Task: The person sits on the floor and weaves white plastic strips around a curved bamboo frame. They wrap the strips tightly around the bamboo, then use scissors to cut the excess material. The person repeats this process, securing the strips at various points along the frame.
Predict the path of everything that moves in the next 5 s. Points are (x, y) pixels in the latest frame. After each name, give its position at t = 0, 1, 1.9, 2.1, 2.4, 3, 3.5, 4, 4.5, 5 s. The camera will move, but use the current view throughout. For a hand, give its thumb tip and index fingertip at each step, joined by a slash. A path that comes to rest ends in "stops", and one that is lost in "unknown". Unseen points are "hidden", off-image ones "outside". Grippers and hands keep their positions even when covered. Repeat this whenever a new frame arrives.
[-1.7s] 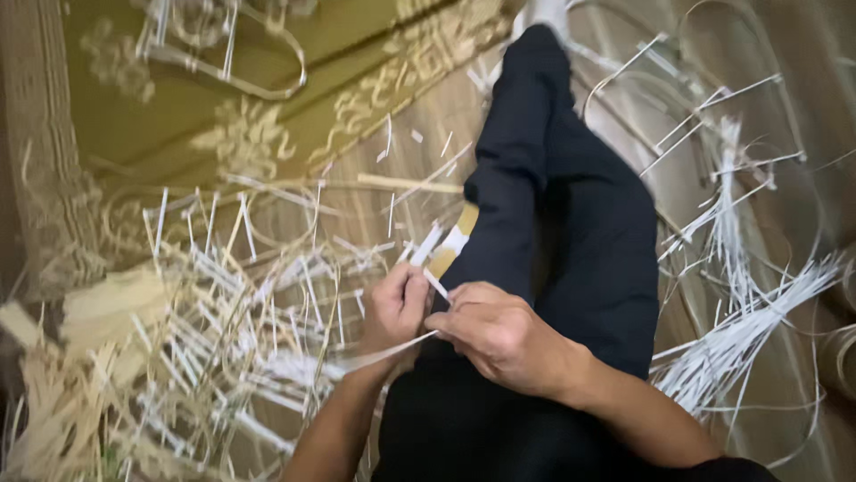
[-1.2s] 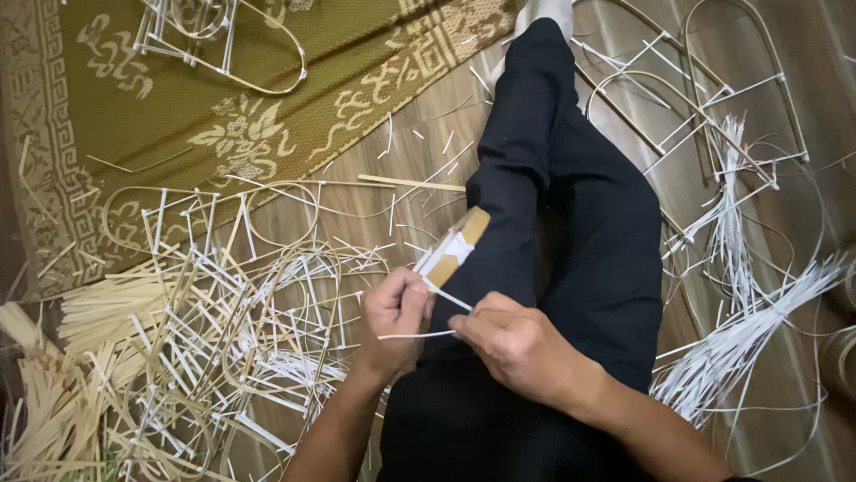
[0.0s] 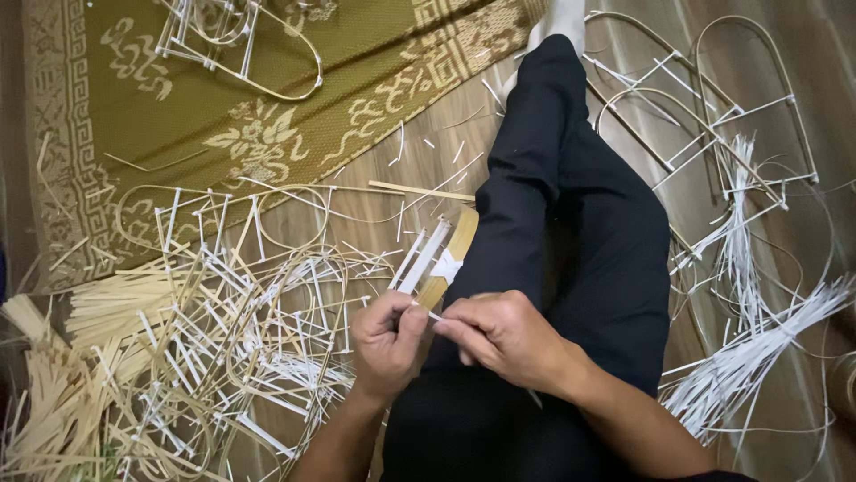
curved bamboo frame with white bindings: (439, 260) (432, 260) (445, 262) (458, 254) (431, 249) (480, 291) (467, 273) (447, 267) (464, 258) (458, 262)
white plastic strip: (436, 316) (439, 297) (469, 303) (462, 297) (483, 308) (469, 318) (455, 308) (466, 323) (470, 304) (479, 327)
left hand: (421, 307)/(422, 318) (464, 307)/(472, 308) (448, 302)/(448, 310) (437, 287)/(439, 301) (425, 285)/(422, 298) (477, 348)/(484, 352) (471, 320)/(478, 328) (475, 308)/(481, 306) (452, 303)/(454, 314) (445, 296)/(444, 311)
right hand: (445, 330)/(445, 331) (500, 312)/(496, 276) (493, 312)/(478, 305) (486, 311)/(475, 299) (518, 296)/(510, 270) (453, 289)/(446, 285) (474, 291)/(466, 271) (472, 331)/(466, 314) (493, 312)/(484, 310) (478, 319)/(472, 294)

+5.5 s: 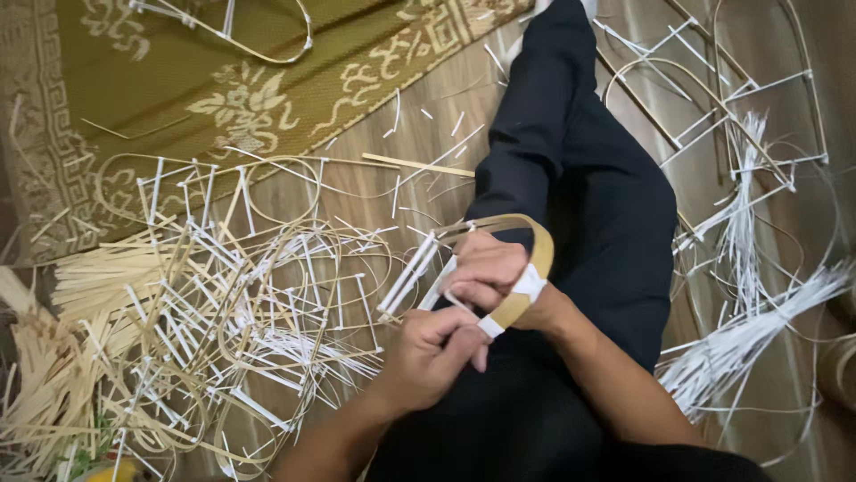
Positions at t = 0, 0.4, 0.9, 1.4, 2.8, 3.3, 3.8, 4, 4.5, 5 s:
curved bamboo frame with white bindings: (468, 272) (484, 269) (443, 261) (461, 261) (458, 245) (435, 252) (314, 287) (319, 300) (425, 340) (420, 348)
white plastic strip: (463, 307) (459, 307) (442, 308) (494, 295) (455, 294) (446, 293) (480, 275) (491, 269) (513, 257) (510, 261)
left hand: (475, 328)/(480, 345) (477, 325)/(487, 341) (482, 310)/(486, 306) (486, 299)/(495, 293) (455, 296)/(448, 287) (446, 297)/(434, 282) (199, 159)/(222, 162) (346, 189)/(351, 190) (507, 249)/(518, 236) (510, 280)/(508, 283)
right hand: (458, 293)/(452, 287) (448, 294)/(444, 282) (467, 322)/(459, 289) (507, 298)/(508, 278) (479, 307)/(480, 270) (459, 285)/(462, 252) (514, 289)/(516, 277) (510, 255)/(508, 243) (521, 255)/(515, 241) (523, 259)/(516, 243)

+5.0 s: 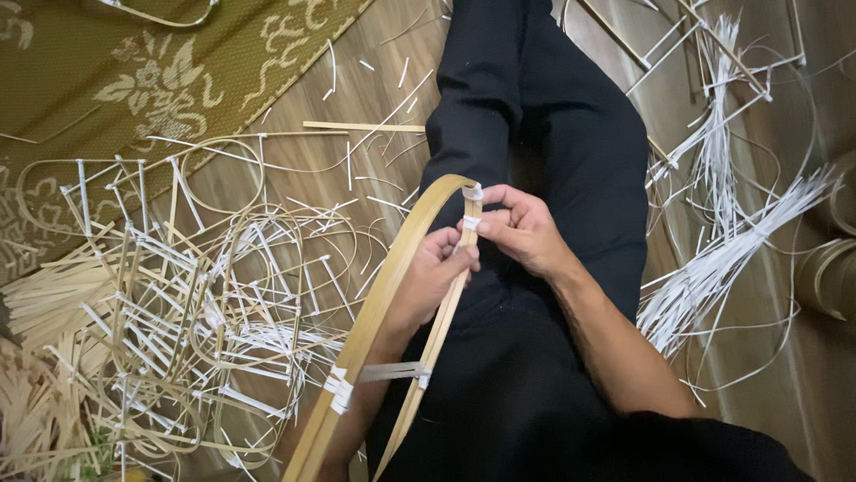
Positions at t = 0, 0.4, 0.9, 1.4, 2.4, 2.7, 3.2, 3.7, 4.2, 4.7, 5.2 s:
curved bamboo frame with white bindings: (388, 335) (400, 335) (389, 337) (386, 337) (376, 339) (375, 341) (376, 340) (374, 338) (378, 344) (373, 347) (371, 348)
white plastic strip: (471, 225) (473, 224) (471, 224) (468, 226) (462, 235) (460, 235) stops
left hand: (473, 245)/(473, 247) (474, 250)/(468, 251) (459, 241)/(469, 231) (459, 241)/(461, 236) (456, 252)/(456, 237) (456, 257)/(458, 243) (455, 249)/(453, 239) (454, 250)/(450, 245) stops
right hand: (483, 221)/(474, 204) (486, 222)/(467, 203) (483, 222)/(469, 205) (481, 224)/(467, 200) (472, 231)/(457, 205) (470, 233)/(456, 209) stops

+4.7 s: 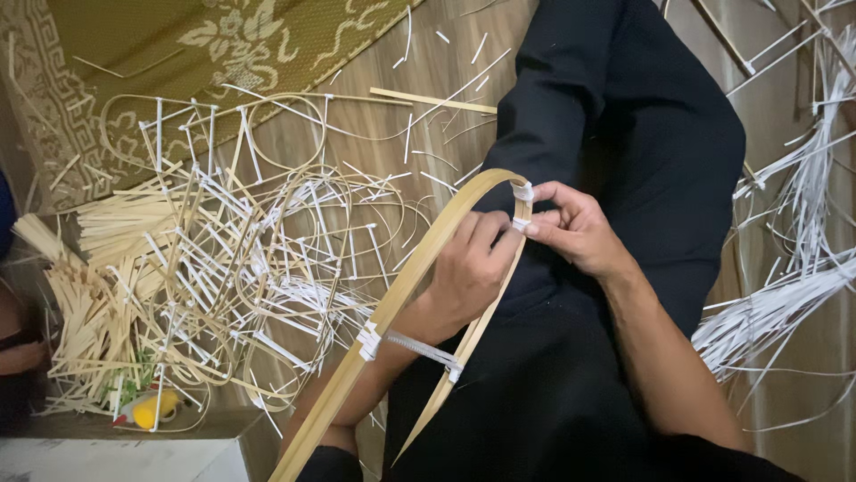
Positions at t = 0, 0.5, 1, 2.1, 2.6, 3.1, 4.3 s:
curved bamboo frame with white bindings: (417, 321) (416, 322) (418, 322) (432, 318) (427, 318) (420, 315) (376, 303)
white plastic strip: (519, 225) (520, 225) (519, 221) (513, 205) (513, 219) (512, 218) (466, 201)
left hand: (515, 241)/(518, 227) (514, 242)/(512, 231) (517, 236)/(514, 235) (495, 191)/(496, 188) (499, 207)/(503, 204) (490, 199)/(494, 197) (471, 226)/(475, 218)
right hand: (530, 225)/(524, 202) (530, 222)/(526, 201) (530, 220)/(524, 201) (517, 215)/(517, 190) (508, 229)/(513, 175) (512, 231)/(514, 171) (728, 272)/(744, 248)

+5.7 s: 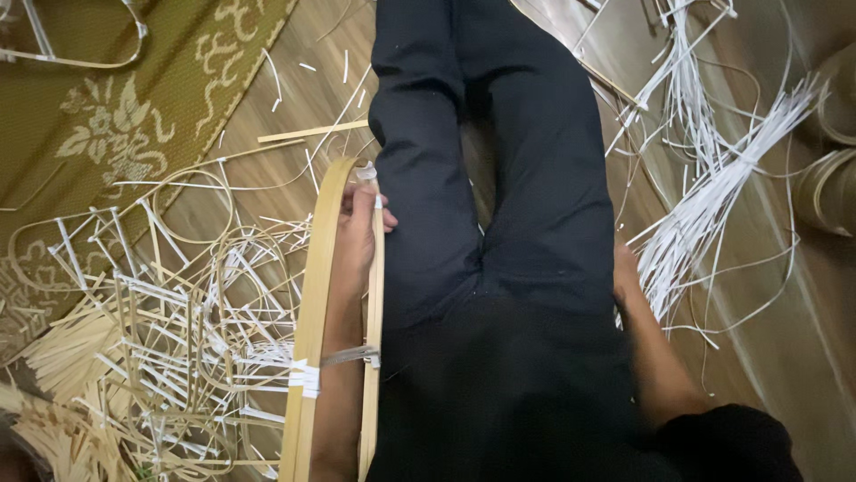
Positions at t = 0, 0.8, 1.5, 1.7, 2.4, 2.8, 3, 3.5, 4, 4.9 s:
curved bamboo frame with white bindings: (337, 328) (315, 327) (314, 326) (316, 326) (328, 326) (329, 324) (326, 323) (330, 323) (381, 330) (402, 332)
white plastic strip: (379, 202) (374, 206) (378, 206) (377, 206) (385, 204) (383, 202) (384, 203) (391, 204) (446, 214) (459, 224)
black scissors: hidden hidden (640, 203) (641, 201) (648, 192) (666, 201) (737, 191) (674, 201) (532, 292) (529, 238)
left hand: (365, 186)/(371, 189) (351, 192)/(360, 195) (357, 192)/(365, 191) (365, 195)/(361, 192) (370, 194)/(370, 192) (367, 193)/(369, 191) (367, 193)/(372, 191) (376, 195)/(379, 190) (426, 200)/(436, 189) (447, 211)/(451, 208)
right hand: (596, 235)/(594, 238) (584, 231)/(594, 230) (635, 221)/(642, 218) (620, 211)/(631, 224) (627, 189)/(642, 207) (648, 205)/(662, 218) (722, 201)/(738, 203) (676, 213)/(687, 214) (528, 331)/(534, 332) (524, 256)/(534, 279)

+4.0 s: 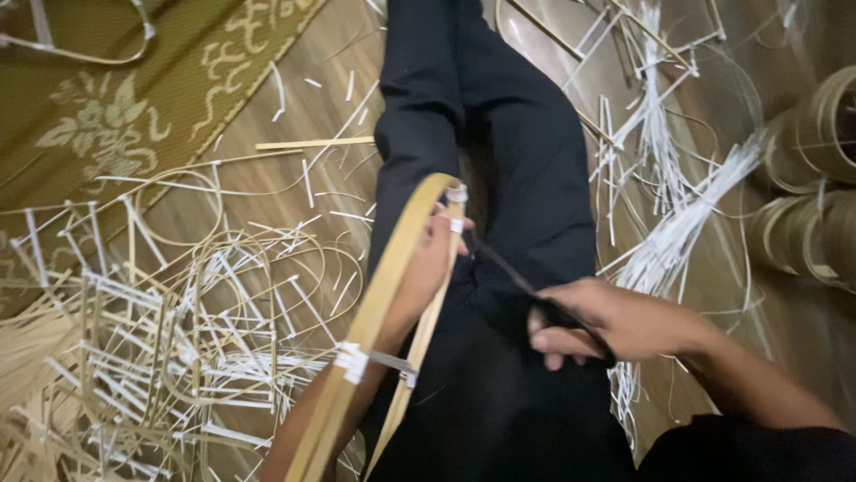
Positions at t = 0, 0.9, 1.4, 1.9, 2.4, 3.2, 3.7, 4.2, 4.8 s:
curved bamboo frame with white bindings: (385, 335) (408, 337) (414, 338) (423, 337) (426, 337) (440, 347) (455, 342) (463, 352) (467, 345)
white plastic strip: (456, 226) (471, 236) hidden hidden hidden hidden (480, 239) stops
black scissors: (542, 300) (534, 254) (540, 259) (542, 256) (528, 262) (508, 255) (489, 235) (487, 234) (566, 255)
left hand: (440, 212)/(448, 203) (460, 223)/(463, 221) (471, 222)/(470, 222) (476, 229)/(465, 217) (480, 229)/(481, 224) (476, 226)/(482, 233) (479, 248)/(481, 261) (472, 251)/(470, 254) (476, 251)/(476, 258)
right hand: (538, 335)/(540, 339) (529, 269)/(535, 294) (537, 276)/(540, 295) (533, 271)/(542, 287) (539, 288)/(555, 280) (507, 271)/(520, 244) (506, 257)/(518, 253) (489, 244)/(510, 254) (549, 283)/(566, 244)

